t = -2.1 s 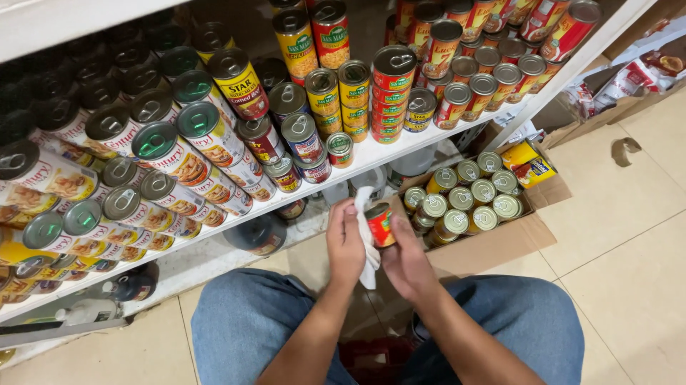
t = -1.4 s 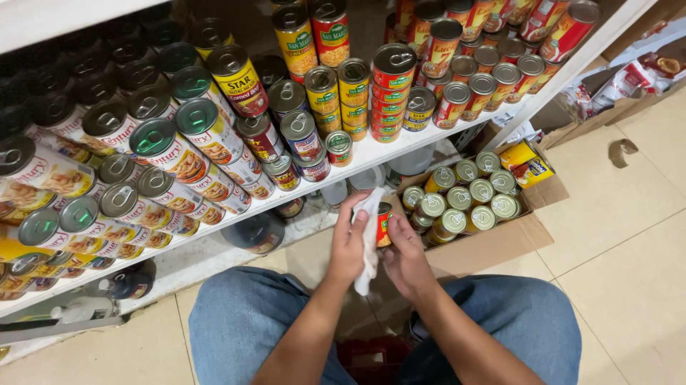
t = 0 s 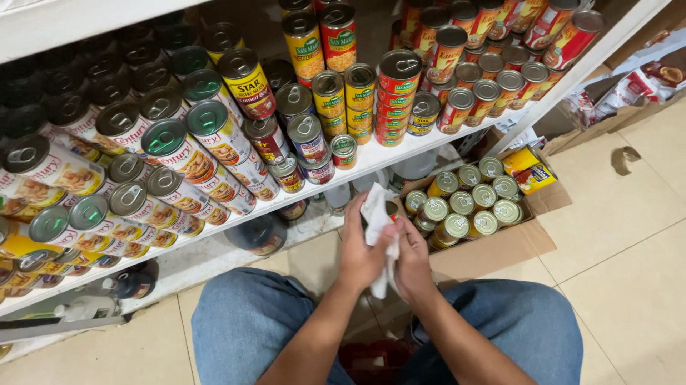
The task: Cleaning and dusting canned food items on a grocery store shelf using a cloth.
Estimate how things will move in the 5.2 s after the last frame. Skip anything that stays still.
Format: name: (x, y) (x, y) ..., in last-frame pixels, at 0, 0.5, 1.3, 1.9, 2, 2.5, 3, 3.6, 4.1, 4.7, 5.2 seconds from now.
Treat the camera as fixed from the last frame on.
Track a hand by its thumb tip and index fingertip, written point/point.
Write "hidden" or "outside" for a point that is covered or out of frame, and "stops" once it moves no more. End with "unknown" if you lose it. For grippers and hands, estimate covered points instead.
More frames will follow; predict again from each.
white wiping cloth: (377, 222) (366, 227) (355, 193) (362, 194) (356, 192) (379, 196) (375, 205) (377, 206) (372, 207) (364, 203) (396, 217)
small red San Marino can: (392, 213) (385, 213) (382, 206) (387, 206) (382, 211) (400, 203) (401, 209) (406, 216) (392, 235) (390, 225) (415, 231)
left hand: (385, 225)/(366, 193) (351, 187)/(345, 186) (361, 189)/(374, 193) (366, 206)/(371, 185) (352, 197)/(368, 192) (385, 218)/(377, 179) (388, 218)/(377, 195) (382, 220)/(394, 214) (373, 210)/(382, 206) (364, 219)/(367, 190) (394, 242)/(395, 207)
right hand: (398, 221)/(382, 221) (405, 206)/(393, 190) (400, 204)/(383, 190) (393, 208)/(386, 192) (393, 211)/(380, 191) (410, 209)/(400, 188) (411, 204)/(413, 191) (429, 197)/(402, 190) (412, 201)/(390, 207) (391, 214)/(383, 207) (437, 200)/(418, 204)

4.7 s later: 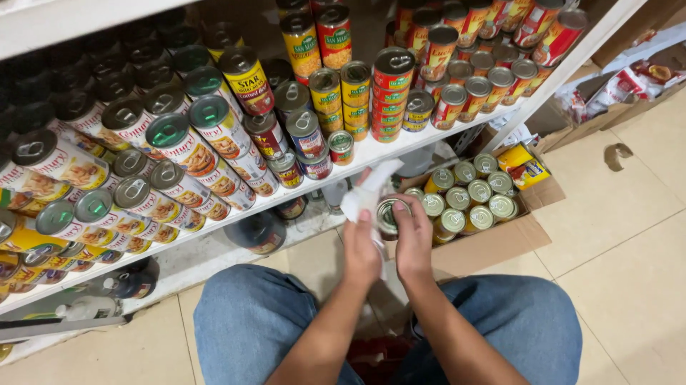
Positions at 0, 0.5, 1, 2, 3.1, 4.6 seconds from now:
white wiping cloth: (368, 195) (399, 207) (406, 210) (373, 241) (376, 244) (356, 224)
small red San Marino can: (392, 216) (417, 224) (426, 213) (378, 191) (341, 131) (343, 135)
left hand: (368, 210)/(370, 183) (397, 230)/(398, 198) (409, 236)/(404, 189) (358, 199)/(358, 209) (349, 226)/(362, 225) (353, 221)/(347, 213)
right hand: (394, 206)/(386, 199) (438, 192)/(420, 196) (455, 191)/(428, 201) (375, 195)/(392, 175) (346, 144)/(346, 114) outside

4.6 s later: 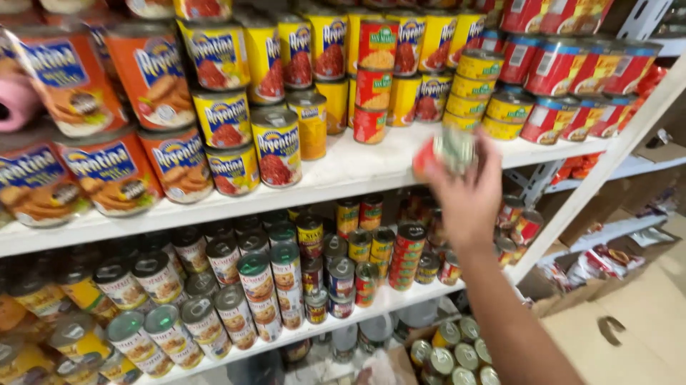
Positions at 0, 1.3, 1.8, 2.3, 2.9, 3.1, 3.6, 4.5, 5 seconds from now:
white wiping cloth: (377, 371) (415, 360) (416, 357) (405, 360) (412, 360) (396, 360) (424, 355) (391, 347) (415, 348)
small red San Marino can: (445, 156) hidden (417, 383) (411, 383) (417, 383) (408, 374) (406, 377) (402, 382) (411, 371)
left hand: (377, 366)/(368, 359) (416, 372)/(418, 368) (415, 367)/(416, 363) (405, 366)/(405, 359) (412, 371)/(412, 363) (398, 361)/(394, 352) (434, 377)/(417, 341) (381, 366)/(403, 380) (422, 376)/(402, 338)
right hand: (416, 170)/(464, 137) (404, 381)/(411, 358) (403, 384)/(409, 359) outside/(407, 363) (405, 384)/(412, 358) outside/(411, 353) (420, 365)/(423, 342) (417, 373)/(403, 349) (420, 373)/(413, 346)

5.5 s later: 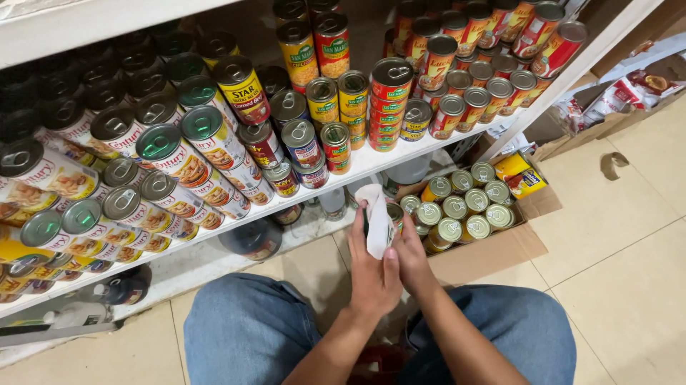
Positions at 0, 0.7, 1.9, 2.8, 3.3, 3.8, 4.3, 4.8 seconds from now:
white wiping cloth: (376, 219) (377, 214) (379, 219) (382, 213) (373, 221) (374, 207) (351, 203) (348, 196)
small red San Marino can: (393, 219) (397, 230) (400, 223) (399, 232) (395, 226) (380, 235) (369, 226) (361, 217)
left hand: (388, 245)/(364, 205) (382, 238)/(369, 200) (397, 244)/(387, 209) (383, 232)/(378, 201) (379, 231)/(373, 222) (363, 219)/(367, 214) (347, 202)/(352, 207) (351, 218)/(341, 196)
right hand: (395, 228)/(389, 203) (408, 226)/(393, 211) (397, 225)/(406, 211) (414, 224)/(402, 212) (414, 218)/(399, 211) (370, 241)/(378, 214) (382, 209)/(368, 201) (372, 198)/(363, 194)

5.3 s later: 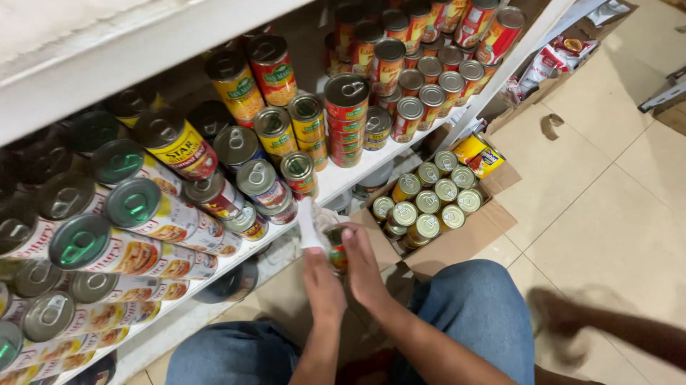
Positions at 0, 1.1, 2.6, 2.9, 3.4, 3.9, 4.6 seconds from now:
white wiping cloth: (311, 227) (329, 234) (350, 265) (365, 252) (364, 256) (360, 270) (352, 260)
small red San Marino can: (340, 248) (357, 272) (367, 240) (377, 227) (377, 224) (337, 177) (311, 177)
left hand: (315, 254)/(328, 246) (327, 263)/(347, 247) (337, 256)/(327, 238) (366, 267)/(356, 247) (364, 259)/(359, 245) (349, 259)/(345, 249) (347, 253)/(347, 246)
right hand: (349, 233)/(334, 230) (371, 239)/(353, 237) (377, 227)/(379, 211) (392, 223)/(381, 219) (392, 210)/(389, 197) (333, 185)/(347, 152) (332, 191)/(337, 165)

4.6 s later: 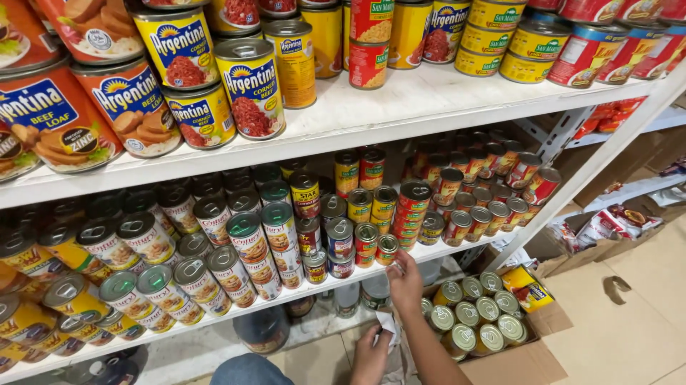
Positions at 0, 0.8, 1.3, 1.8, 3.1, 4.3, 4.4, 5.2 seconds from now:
white wiping cloth: (390, 342) hidden hidden (381, 335) (385, 309) (392, 316) (392, 316) (371, 304)
small red San Marino can: hidden outside outside outside (401, 308) (404, 307) (403, 307) (388, 327)
right hand: (389, 271)/(398, 252) (416, 52)/(432, 35) outside (412, 32)/outside (405, 317)/(400, 302) (413, 313)/(408, 298) (415, 315)/(410, 300) (401, 317)/(388, 309)

